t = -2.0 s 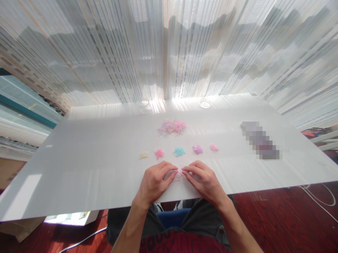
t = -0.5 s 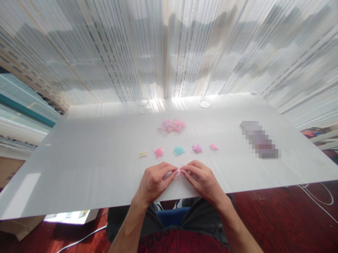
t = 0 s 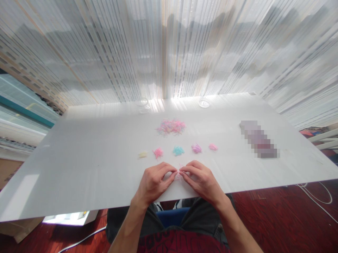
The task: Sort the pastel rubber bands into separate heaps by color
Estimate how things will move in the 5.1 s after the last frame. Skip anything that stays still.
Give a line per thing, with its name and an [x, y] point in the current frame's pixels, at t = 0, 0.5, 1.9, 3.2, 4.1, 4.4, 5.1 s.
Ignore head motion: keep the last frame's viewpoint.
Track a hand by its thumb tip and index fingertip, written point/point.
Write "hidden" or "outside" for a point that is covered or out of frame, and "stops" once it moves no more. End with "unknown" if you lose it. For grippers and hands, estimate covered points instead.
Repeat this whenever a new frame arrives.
light pink rubber band: [178, 171] [181, 170] [218, 147] hidden hidden hidden hidden
left hand: [175, 173]/[177, 173] [174, 172]/[176, 173] [171, 168]/[174, 167] [169, 172]/[172, 170] [170, 175]/[172, 175] stops
right hand: [183, 172]/[179, 172] [184, 171]/[182, 173] [222, 148]/[220, 148] [181, 173]/[177, 173] [179, 175]/[177, 172] [180, 174]/[177, 174] [180, 175]/[177, 175]

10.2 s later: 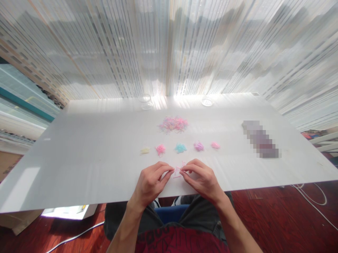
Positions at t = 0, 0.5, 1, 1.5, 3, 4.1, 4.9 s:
light pink rubber band: [178, 169] [179, 169] [179, 169] [218, 146] hidden hidden hidden
right hand: [182, 172]/[180, 172] [183, 172]/[180, 172] [182, 172]/[180, 172] [220, 147]/[219, 147] [191, 169]/[186, 167] [182, 170]/[179, 168] [182, 172]/[179, 171]

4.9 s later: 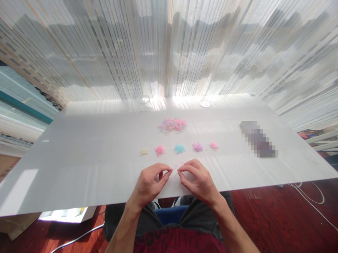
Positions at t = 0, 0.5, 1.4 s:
light pink rubber band: [177, 170] [178, 169] [220, 145]
right hand: [181, 172]/[178, 172] [183, 171]/[179, 171] [222, 144]/[221, 145]

